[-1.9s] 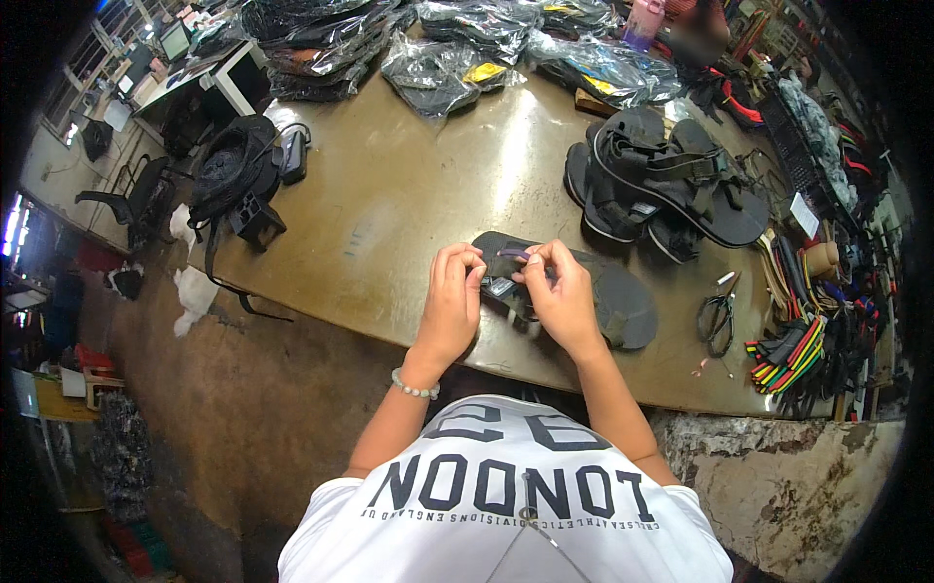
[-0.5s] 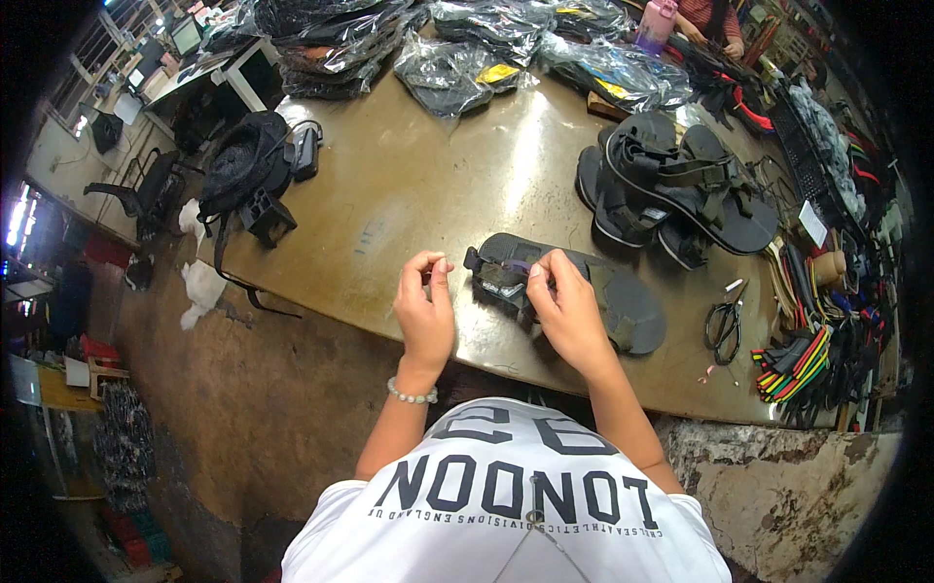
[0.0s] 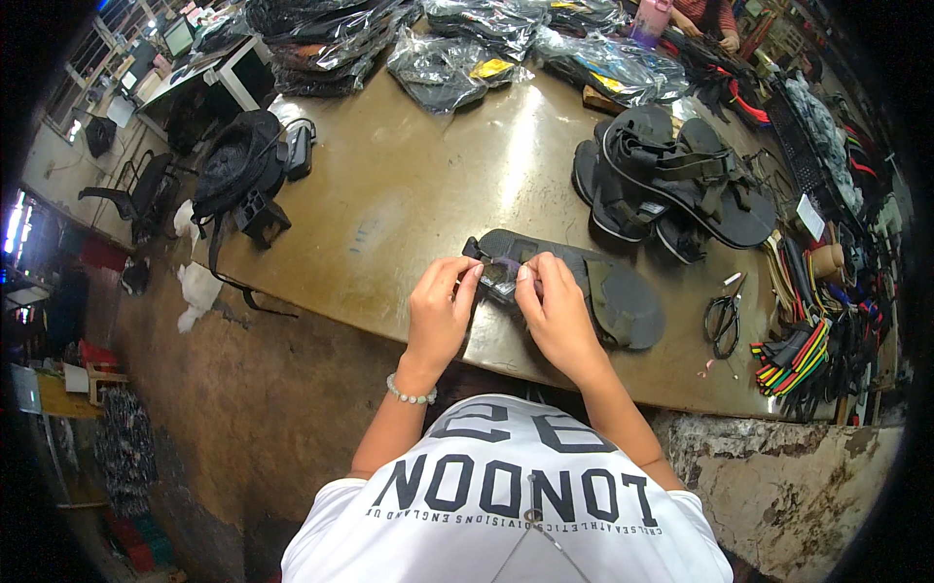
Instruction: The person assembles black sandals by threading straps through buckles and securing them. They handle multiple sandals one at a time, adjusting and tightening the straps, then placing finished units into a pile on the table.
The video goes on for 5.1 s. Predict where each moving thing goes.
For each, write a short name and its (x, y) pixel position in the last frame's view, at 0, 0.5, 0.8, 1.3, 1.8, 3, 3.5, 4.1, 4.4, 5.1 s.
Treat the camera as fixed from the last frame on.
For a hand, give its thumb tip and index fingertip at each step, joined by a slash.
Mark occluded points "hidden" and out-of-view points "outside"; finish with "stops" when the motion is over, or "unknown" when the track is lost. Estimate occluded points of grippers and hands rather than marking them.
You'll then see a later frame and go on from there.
curved purple hand tool: (508, 262) (521, 251) (521, 257) (517, 268) (518, 270) (519, 272) (518, 269) (518, 275) (513, 281) (533, 250)
left hand: (477, 271)/(473, 264) (401, 269)/(397, 273) (450, 288)/(449, 275) (491, 277)/(487, 273) (492, 277)/(485, 276) (494, 276)/(489, 273) (483, 275)/(480, 269) (485, 278)/(483, 274) (482, 277)/(480, 274) (407, 268)/(396, 265)
right hand: (523, 273)/(534, 274) (534, 262)/(540, 266) (532, 266)/(541, 268) (527, 278)/(536, 277) (530, 278)/(539, 277) (527, 282)/(536, 278) (526, 282)/(536, 279) (525, 290)/(534, 281) (517, 295)/(526, 283) (542, 263)/(541, 270)

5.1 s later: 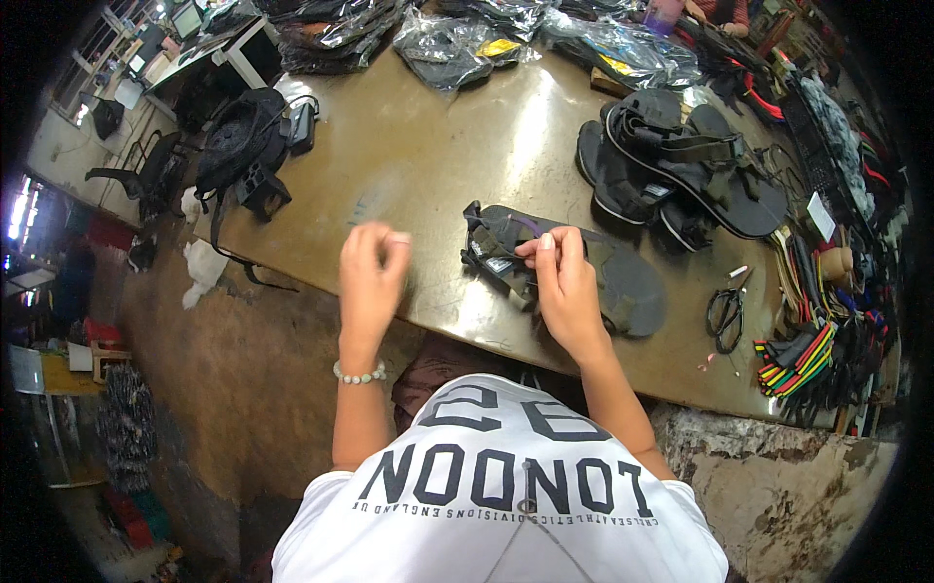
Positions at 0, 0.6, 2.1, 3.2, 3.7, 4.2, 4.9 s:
black sandal with olive straps: (581, 271) (567, 271) (569, 273) (571, 274) (563, 267) (560, 267) (682, 165)
curved purple hand tool: (531, 227) (564, 112) (560, 171) (559, 171) (657, 238) (646, 253) hidden
left hand: (403, 242)/(392, 239) (485, 184)/(484, 162) (505, 202)/(507, 208) (523, 221)/(520, 219) (502, 250)/(511, 182) (481, 226)/(468, 191) (637, 96)/(629, 72)
right hand: (540, 241)/(539, 248) (575, 129)/(565, 138) (567, 186)/(564, 193) (568, 190)/(567, 194) (657, 251)/(667, 248) (646, 268)/(660, 262) (764, 140)/(767, 148)

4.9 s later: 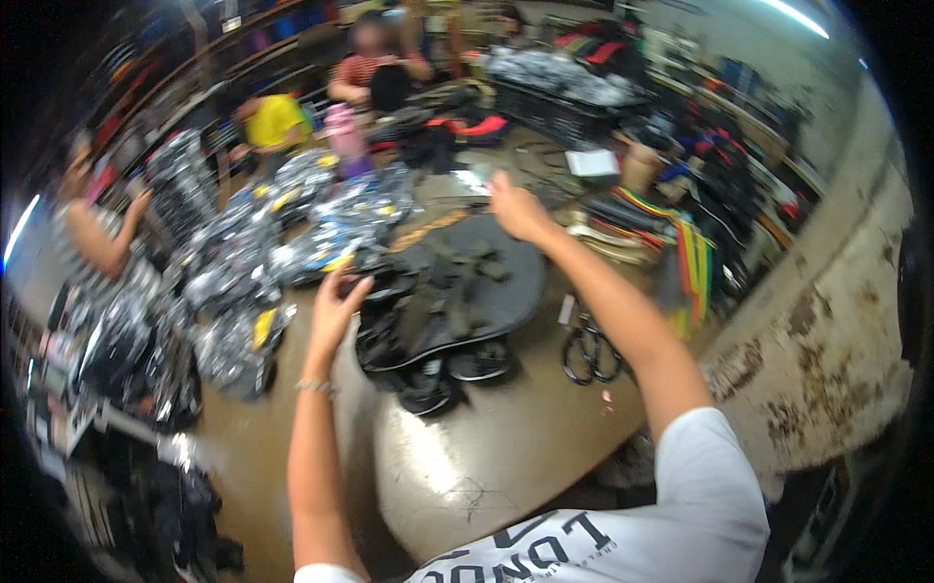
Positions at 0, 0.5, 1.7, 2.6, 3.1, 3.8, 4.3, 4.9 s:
curved purple hand tool: hidden hidden (224, 346) (193, 451) (176, 513) (285, 510) (334, 512) (449, 476)
black sandal with black straps: hidden hidden hidden hidden hidden (345, 506) (372, 526) (372, 526)
left hand: (366, 286)/(351, 265) (307, 281)/(318, 267) (229, 369)/(236, 347) (203, 472)/(206, 453) (192, 537)/(195, 523) (301, 525)/(307, 514) (358, 522)/(355, 516) (460, 502)/(463, 493)
right hand: (487, 188)/(498, 185) (317, 261)/(323, 277) (718, 216)/(738, 192) (738, 141)/(736, 115) (440, 18)/outside (405, 424)/(372, 424) (454, 421)/(442, 395) (470, 506)/(457, 490)

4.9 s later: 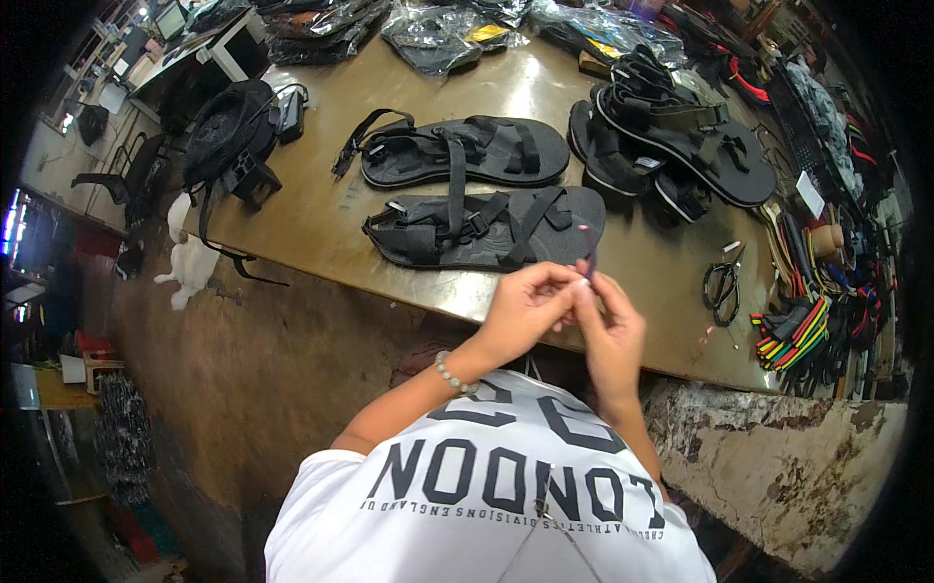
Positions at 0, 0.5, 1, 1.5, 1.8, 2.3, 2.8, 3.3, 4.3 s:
curved purple hand tool: (590, 255) (652, 299) (607, 205) (584, 227) (574, 234) (569, 237) (571, 234) (575, 222) (623, 239)
black sandal with black straps: (485, 229) (485, 229) (501, 224) stops
left hand: (576, 287)/(580, 283) (506, 179)/(494, 186) (536, 233)/(528, 224) (557, 235)/(539, 231) (549, 222)/(536, 219) (546, 223)/(534, 219) (545, 218)/(533, 212) (557, 249)/(546, 241) (567, 256)/(565, 250)
right hand: (582, 297)/(577, 277) (662, 312)/(659, 309) (614, 218)/(606, 221) (588, 236)/(592, 239) (575, 245)/(585, 249) (574, 249)/(585, 251) (579, 244)/(584, 246) (580, 238)/(582, 240) (639, 253)/(627, 246)

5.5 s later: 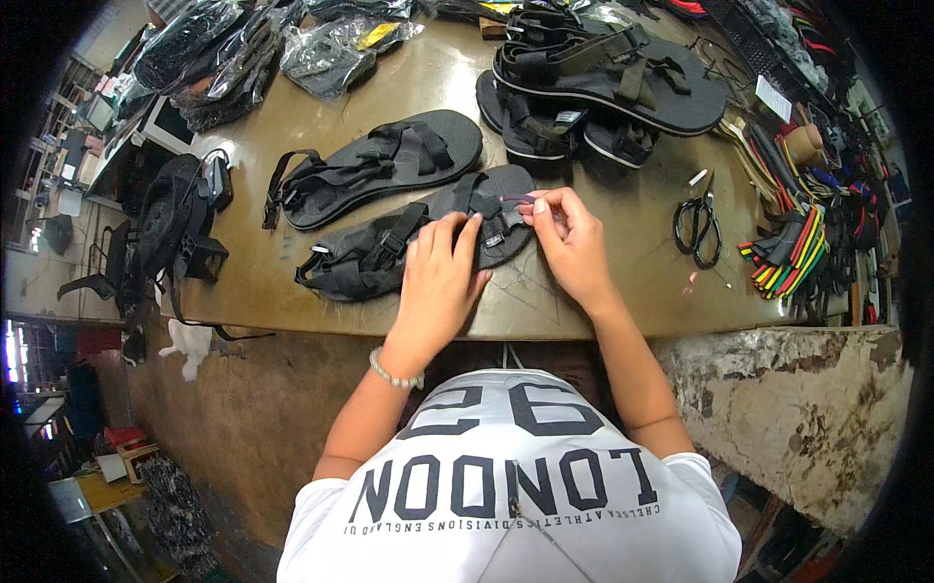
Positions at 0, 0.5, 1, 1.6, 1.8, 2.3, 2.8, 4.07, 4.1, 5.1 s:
curved purple hand tool: (518, 200) (503, 205) (501, 224) (500, 231) (497, 230) (497, 232) (493, 231) (503, 226) (501, 226) (504, 237)
left hand: (488, 275)/(484, 235) (484, 236)/(475, 227) (470, 234)/(463, 234) (461, 225)/(454, 226) (460, 227)/(454, 228) (461, 232)/(455, 230) (450, 217)/(444, 222) (481, 231)/(469, 228) (481, 231)/(469, 228) (479, 249)/(475, 239)
right hand: (535, 202)/(530, 202) (519, 211)/(513, 214) (512, 223)/(515, 228) (507, 239)/(514, 230) (504, 240)/(511, 228) (507, 239)/(512, 236) (497, 239)/(506, 231) (515, 232)/(521, 231) (515, 232)/(520, 231) (518, 239)/(524, 239)

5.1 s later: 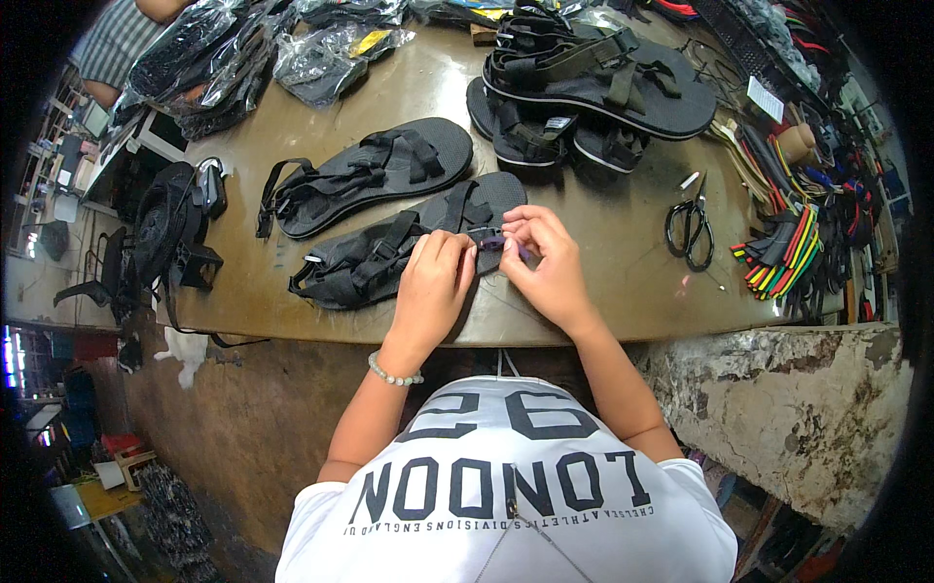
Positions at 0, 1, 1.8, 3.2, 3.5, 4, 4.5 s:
curved purple hand tool: (495, 243) (500, 210) (486, 216) (584, 183) (499, 169) (353, 217) (355, 188)
black sandal with black straps: (409, 243) (408, 245) (406, 247) (400, 249) (390, 257) stops
left hand: (471, 256)/(466, 247) (474, 246)/(470, 234) (461, 235)/(456, 231) (489, 283)/(484, 272) (467, 294)/(451, 261) (180, 292)/(215, 282) (186, 347)/(214, 334)
right hand: (509, 245)/(515, 245) (519, 223)/(514, 221) (494, 221)/(496, 210) (595, 196)/(568, 192) (514, 183)/(482, 193) (367, 225)/(370, 213) (366, 195)/(371, 195)

